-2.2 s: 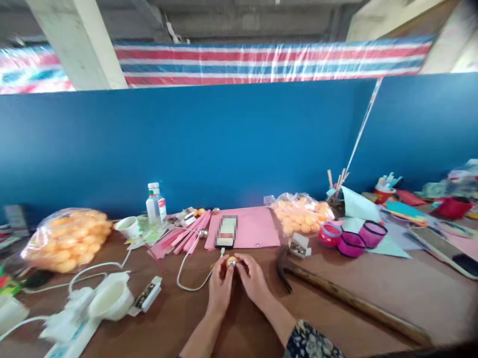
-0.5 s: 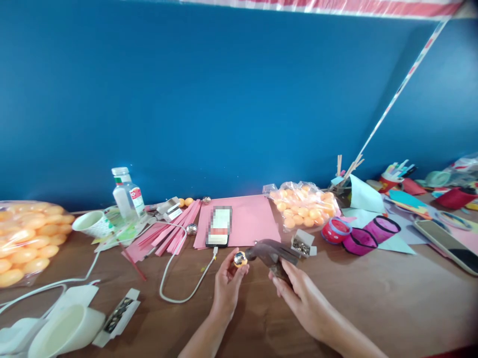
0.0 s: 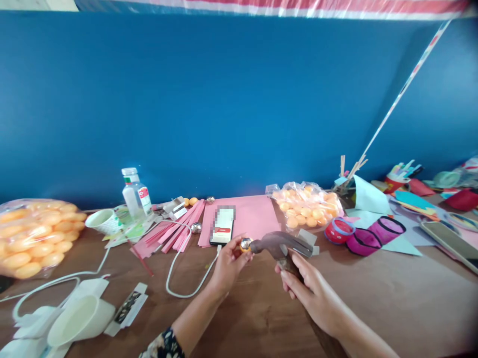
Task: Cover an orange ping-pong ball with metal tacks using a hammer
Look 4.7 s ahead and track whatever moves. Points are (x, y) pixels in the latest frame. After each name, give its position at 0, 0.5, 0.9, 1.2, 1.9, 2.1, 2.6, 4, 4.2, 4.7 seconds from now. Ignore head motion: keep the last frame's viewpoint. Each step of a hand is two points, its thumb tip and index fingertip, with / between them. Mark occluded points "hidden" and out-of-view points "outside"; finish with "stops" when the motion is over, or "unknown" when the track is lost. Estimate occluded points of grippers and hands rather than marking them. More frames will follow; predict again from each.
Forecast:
orange ping-pong ball studded with tacks: (245, 246) (246, 256) stops
claw hammer with wooden handle: (308, 302) (309, 309) (303, 308) (303, 309) (302, 308) (302, 307) (302, 306) (315, 309) (343, 316) (351, 300)
left hand: (253, 251)/(249, 235) (251, 263)/(247, 245) (250, 262)/(246, 247) (250, 264)/(248, 248) (250, 264)/(248, 249) (249, 262)/(246, 247) (250, 259)/(250, 248) (250, 262)/(246, 247) stops
right hand: (283, 271)/(277, 260) (282, 275)/(277, 265) (278, 277)/(271, 260) (279, 278)/(272, 262) (276, 277)/(270, 263) (276, 275)/(269, 262) (277, 275)/(272, 264) (285, 279)/(278, 267) (303, 285)/(288, 262) (310, 283)/(298, 265)

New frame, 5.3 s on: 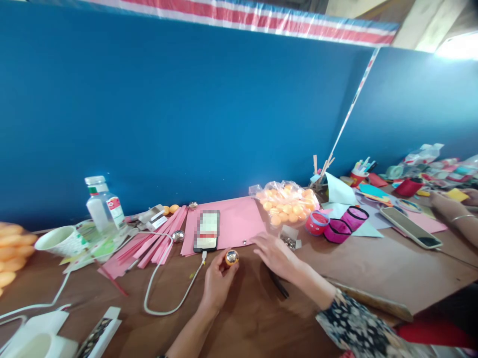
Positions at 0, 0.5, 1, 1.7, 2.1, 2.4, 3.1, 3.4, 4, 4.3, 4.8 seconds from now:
small metal tack: (245, 242) (243, 246) (238, 251) (239, 251) (240, 254) (240, 253) (232, 252) stops
left hand: (237, 263)/(231, 248) (235, 261)/(229, 248) (232, 260)/(223, 245) (231, 259)/(225, 246) (232, 259)/(225, 246) (226, 256)/(224, 246) stops
right hand: (258, 249)/(249, 243) (246, 244)/(243, 248) (242, 247)/(239, 249) (243, 250)/(240, 253) (244, 250)/(242, 254) (245, 251)/(242, 253) (233, 255)/(234, 256) stops

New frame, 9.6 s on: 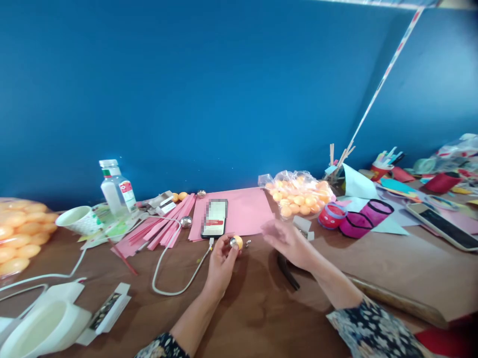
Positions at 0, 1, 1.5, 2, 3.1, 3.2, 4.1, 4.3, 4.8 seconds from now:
claw hammer with wooden handle: (340, 279) (314, 295) (301, 295) (298, 294) (301, 293) (299, 294) stops
left hand: (238, 244)/(235, 234) (244, 250)/(238, 235) (247, 252)/(242, 239) stops
right hand: (266, 237)/(263, 231) (290, 265)/(288, 270) (273, 270)/(270, 264) (272, 271)/(268, 262) (277, 267)/(275, 268) (277, 268)/(275, 269) (278, 268)/(277, 267) (278, 269)/(274, 261) (276, 271)/(274, 266)

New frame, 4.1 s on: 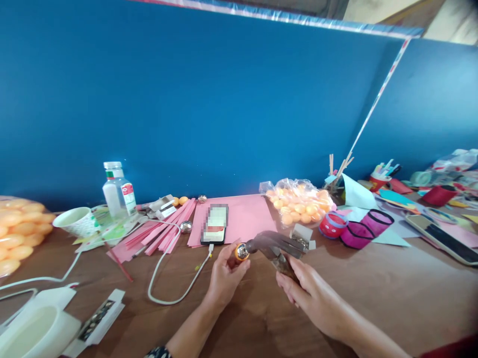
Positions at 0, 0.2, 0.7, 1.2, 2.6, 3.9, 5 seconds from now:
orange ping-pong ball studded with tacks: (241, 253) (244, 253) (244, 254) (245, 253) (235, 246) stops
claw hammer with wooden handle: (306, 302) (306, 303) (303, 305) (305, 303) (345, 278) (340, 269) (340, 269)
left hand: (250, 261)/(242, 240) (249, 260)/(244, 241) (250, 261)/(245, 245) (250, 259)/(246, 246) (240, 251)/(233, 238) (240, 253)/(232, 240) (239, 251)/(230, 236)
right hand: (282, 276)/(280, 275) (281, 276)/(277, 268) (279, 279)/(277, 274) (281, 278)/(278, 273) (312, 266)/(305, 256) (259, 250)/(255, 254) (255, 251)/(252, 253)

